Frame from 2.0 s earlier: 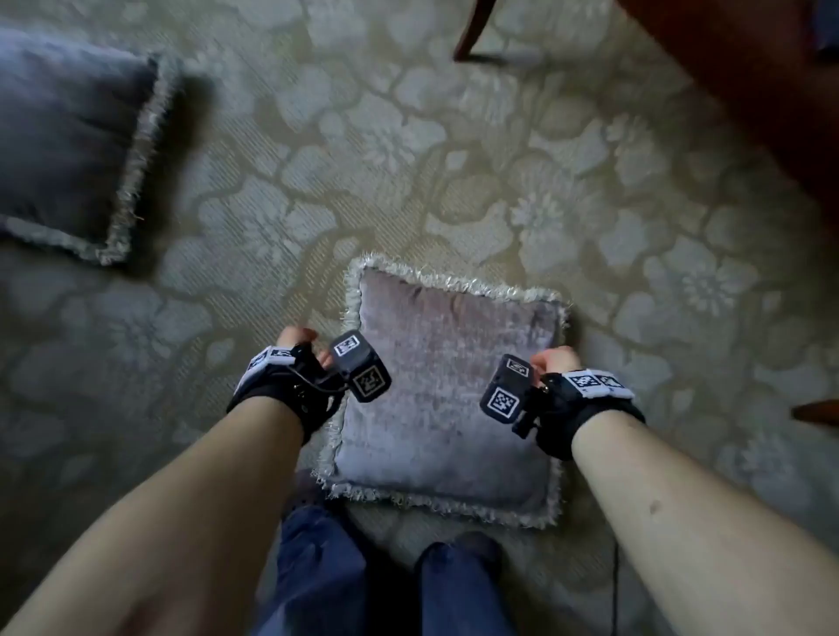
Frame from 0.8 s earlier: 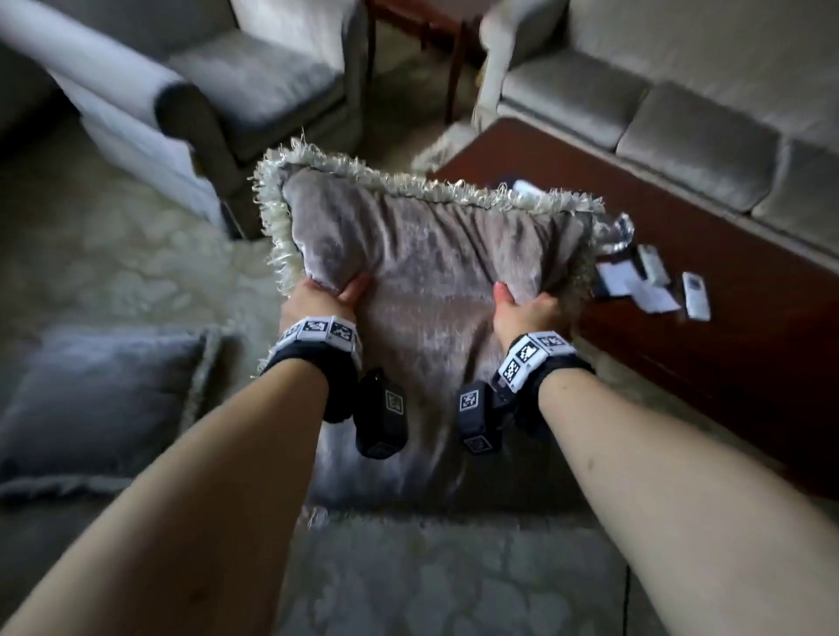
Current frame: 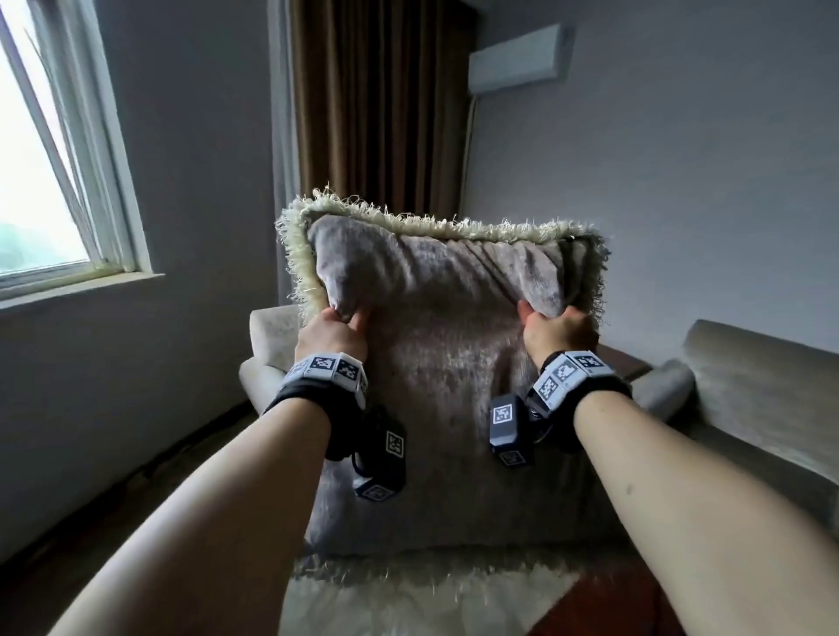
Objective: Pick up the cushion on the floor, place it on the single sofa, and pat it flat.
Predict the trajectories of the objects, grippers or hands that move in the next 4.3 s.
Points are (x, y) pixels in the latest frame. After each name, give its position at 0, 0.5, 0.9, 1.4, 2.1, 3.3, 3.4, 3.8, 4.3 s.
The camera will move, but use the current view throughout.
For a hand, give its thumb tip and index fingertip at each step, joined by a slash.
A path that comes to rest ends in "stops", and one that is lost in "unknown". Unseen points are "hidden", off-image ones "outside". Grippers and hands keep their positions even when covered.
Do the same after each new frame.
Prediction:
grey velvet fringed cushion: (448, 391) (400, 293) (381, 286) (371, 383) stops
left hand: (367, 302)/(349, 318) (341, 233)/(333, 245) (338, 234)/(331, 249) (342, 303)/(331, 302) (351, 327)/(342, 326) (348, 355)/(339, 349) (360, 360)/(352, 353) (363, 371)/(355, 366) (362, 390)/(354, 386)
right hand: (523, 298)/(544, 315) (435, 231)/(447, 242) (409, 232)/(420, 243) (390, 297)/(393, 302) (374, 326)/(377, 324) (370, 355)/(369, 347) (361, 360)/(358, 351) (370, 371)/(367, 363) (386, 386)/(384, 380)

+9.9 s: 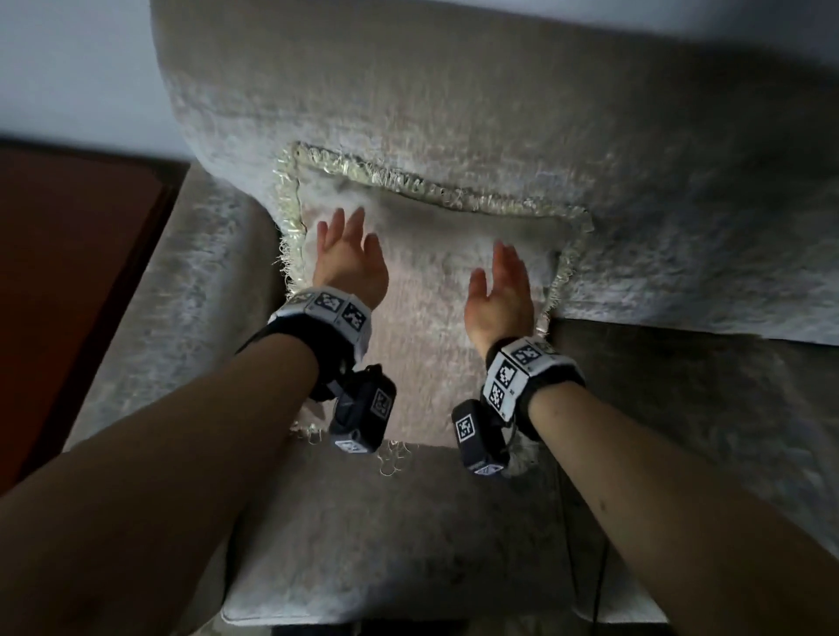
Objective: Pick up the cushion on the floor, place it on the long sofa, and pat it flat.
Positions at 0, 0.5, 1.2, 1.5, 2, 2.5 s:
left hand: (371, 233)/(358, 204) (340, 225)/(316, 194) (372, 326)/(359, 292) (377, 317)/(346, 288) (408, 271)/(399, 232) (478, 251)/(477, 208)
right hand: (477, 266)/(498, 237) (514, 276)/(547, 261) (435, 353)/(439, 318) (430, 342)/(446, 306) (425, 291)/(438, 254) (535, 312)/(559, 282)

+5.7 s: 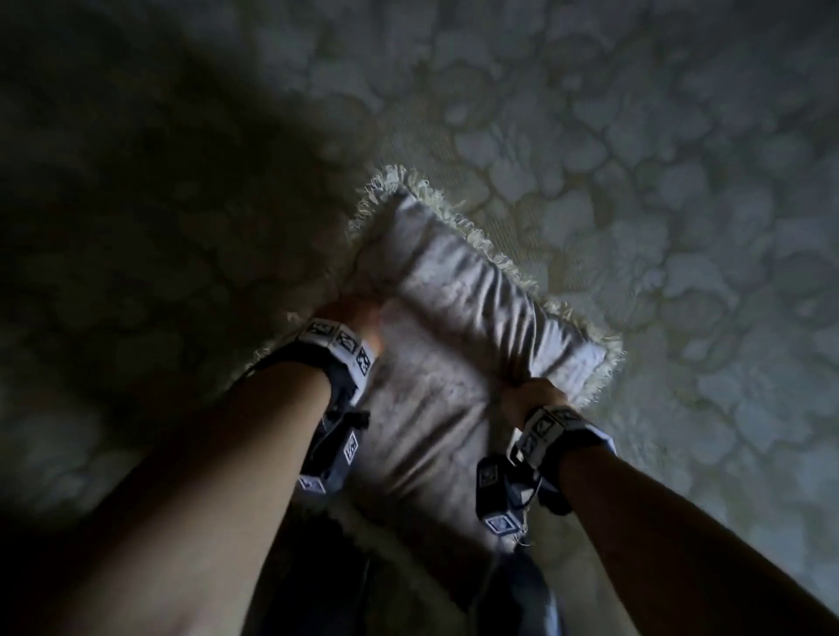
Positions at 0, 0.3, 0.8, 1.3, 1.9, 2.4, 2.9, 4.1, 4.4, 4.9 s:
grey velvet fringed cushion: (439, 367) (355, 229) outside hidden hidden hidden outside stops
left hand: (375, 322)/(371, 313) (163, 281)/(167, 282) unknown
right hand: (504, 386)/(523, 391) (428, 258)/(463, 266) unknown

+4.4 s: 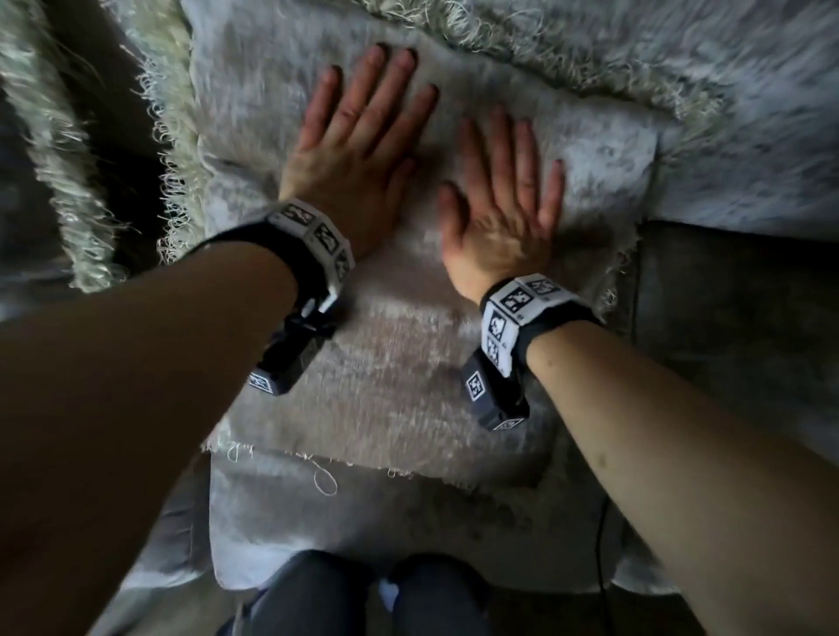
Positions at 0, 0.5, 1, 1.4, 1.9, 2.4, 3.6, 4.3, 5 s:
left hand: (415, 159)/(424, 81) (315, 249)/(309, 179) (319, 332)/(315, 271) (297, 330)/(289, 268) (270, 314)/(234, 254) (280, 203)/(237, 198) unknown
right hand: (455, 186)/(477, 124) (474, 293)/(507, 242) (474, 356)/(502, 307) (452, 372)/(474, 319) (518, 370)/(555, 329) (550, 272)/(563, 277) unknown

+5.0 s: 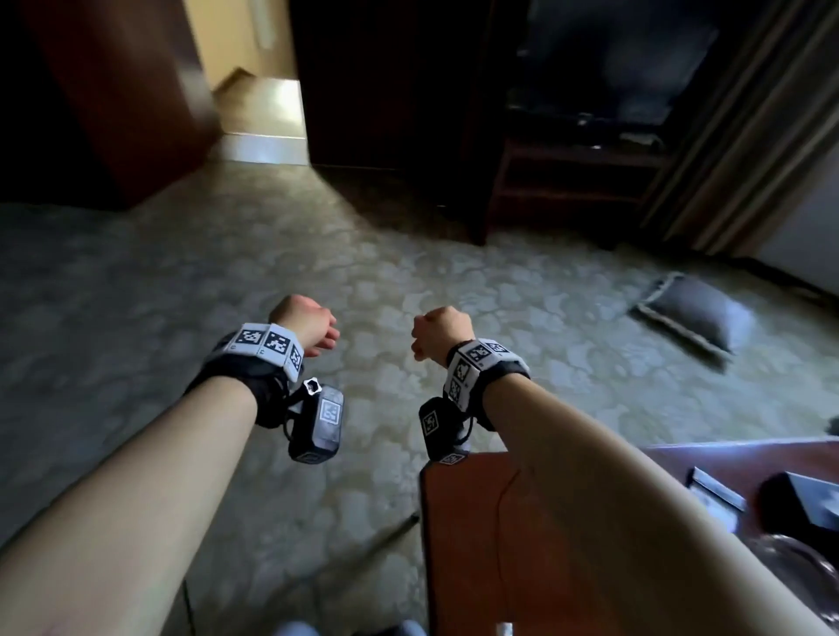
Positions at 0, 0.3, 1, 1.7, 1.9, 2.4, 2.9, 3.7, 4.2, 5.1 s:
grey velvet fringed cushion: (695, 315) (695, 315) (695, 315) (695, 315) (695, 315) (695, 315) (695, 315) (729, 270) outside outside
left hand: (327, 315)/(336, 322) (442, 218)/(447, 221) (570, 170)/(573, 170) (693, 161)/(696, 158) (741, 167)/(745, 164) (719, 234)/(724, 233) (706, 285)/(685, 289) (756, 249)/(744, 252) outside outside
right hand: (417, 328)/(419, 339) (506, 239)/(496, 250) (624, 206)/(610, 209) (751, 196)/(745, 189) (788, 206)/(782, 198) (764, 271)/(760, 264) (711, 302)/(697, 309) (768, 284)/(771, 276) outside outside

